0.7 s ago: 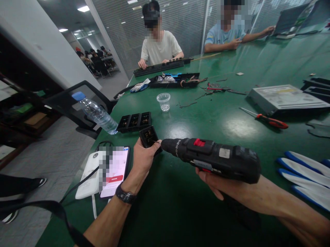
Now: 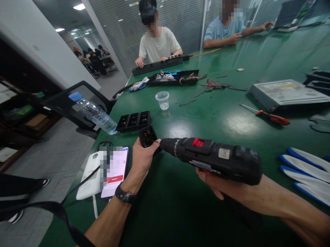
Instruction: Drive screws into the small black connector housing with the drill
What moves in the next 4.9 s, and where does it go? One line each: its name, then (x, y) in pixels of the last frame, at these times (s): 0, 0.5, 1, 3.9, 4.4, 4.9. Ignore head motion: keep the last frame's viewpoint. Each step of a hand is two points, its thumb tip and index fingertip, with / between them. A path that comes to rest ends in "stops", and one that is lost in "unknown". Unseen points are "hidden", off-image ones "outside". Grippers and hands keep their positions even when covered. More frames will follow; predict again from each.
right hand: (201, 174)/(203, 182) (201, 175)/(199, 177) (201, 174)/(196, 172) (207, 179)/(201, 171) (202, 177)/(199, 177) (208, 178)/(211, 186)

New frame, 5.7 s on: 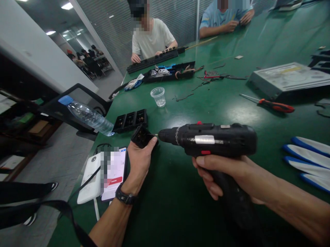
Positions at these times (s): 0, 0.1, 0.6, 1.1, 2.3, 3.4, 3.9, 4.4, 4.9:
black and red cordless drill: (210, 140) (210, 145) (209, 148) (213, 151) (215, 161) (213, 158) (208, 147) (209, 153) (209, 157)
left hand: (157, 139)/(149, 135) (156, 139)/(148, 135) (156, 138)/(148, 134) (152, 136)/(145, 134) (128, 132)/(147, 130) unknown
right hand: (195, 164)/(204, 182) (194, 166)/(203, 183) (193, 167)/(193, 180) (196, 167)/(193, 174) (196, 181)/(191, 180) (197, 181)/(190, 184) (196, 166)/(189, 173) (196, 177)/(190, 183) (192, 177)/(194, 195)

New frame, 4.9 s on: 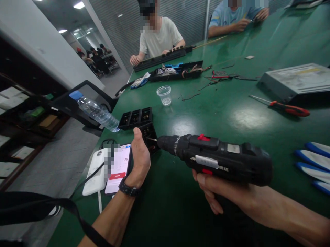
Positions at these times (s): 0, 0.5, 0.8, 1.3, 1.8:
left hand: (136, 131)/(146, 126) (134, 131)/(146, 125) (134, 131)/(147, 126) (134, 131)/(148, 126) (147, 133)/(150, 129)
right hand: (198, 175)/(198, 194) (198, 177)/(214, 204) (198, 178)/(199, 194) (200, 178)/(217, 202) (202, 169)/(197, 173)

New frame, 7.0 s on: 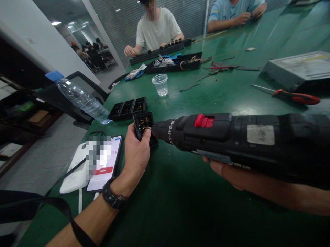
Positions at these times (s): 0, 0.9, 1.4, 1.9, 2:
black and red cordless drill: hidden hidden (266, 206) outside outside
small black connector housing: (144, 127) (144, 128) (147, 135) (154, 148) (150, 141)
left hand: (149, 129)/(145, 124) (147, 128)/(142, 122) (150, 138)/(147, 130) (160, 154)/(153, 137) (159, 153)/(152, 135)

